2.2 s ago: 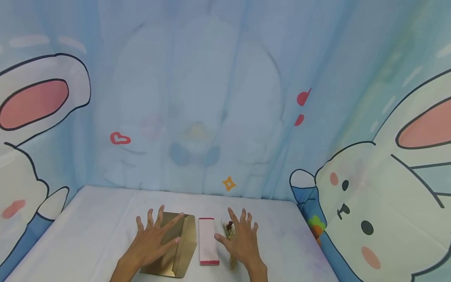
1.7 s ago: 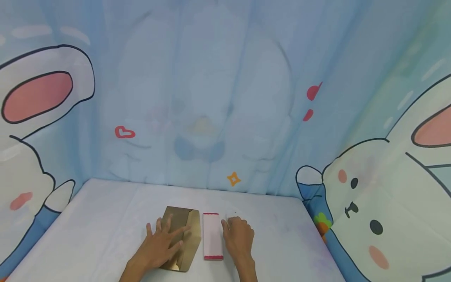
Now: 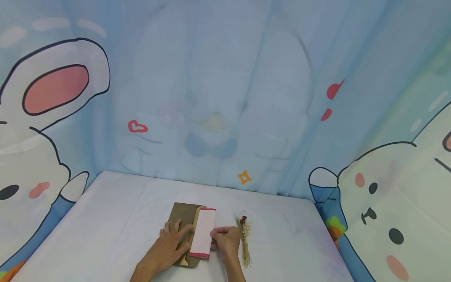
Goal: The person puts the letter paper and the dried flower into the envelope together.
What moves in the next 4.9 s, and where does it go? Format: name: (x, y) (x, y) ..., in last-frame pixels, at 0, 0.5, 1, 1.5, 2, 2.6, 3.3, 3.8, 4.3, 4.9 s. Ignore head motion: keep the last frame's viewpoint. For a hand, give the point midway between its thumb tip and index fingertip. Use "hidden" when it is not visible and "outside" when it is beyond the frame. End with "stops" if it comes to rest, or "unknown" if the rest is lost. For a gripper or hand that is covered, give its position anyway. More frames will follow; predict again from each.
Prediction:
white letter paper with red edges: (204, 233) (199, 233) (196, 231) (194, 231) (192, 228) hidden hidden hidden hidden hidden
right hand: (225, 229) (221, 229) (217, 227) (211, 227) (207, 226) (205, 227) (234, 220) (261, 229) (259, 234) (257, 231)

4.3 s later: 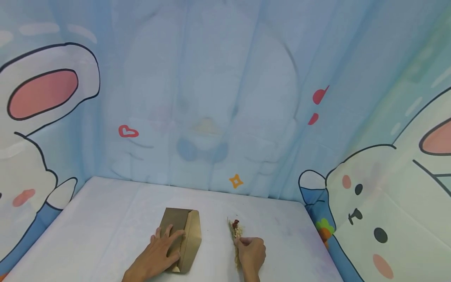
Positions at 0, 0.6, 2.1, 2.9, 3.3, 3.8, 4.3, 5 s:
small dried flower bouquet: (237, 241) (235, 240) (195, 235) (189, 236) (183, 236) (181, 232) (183, 226) hidden
right hand: (251, 237) (250, 234) (212, 227) (206, 231) (202, 229) (197, 229) (199, 226) (225, 224)

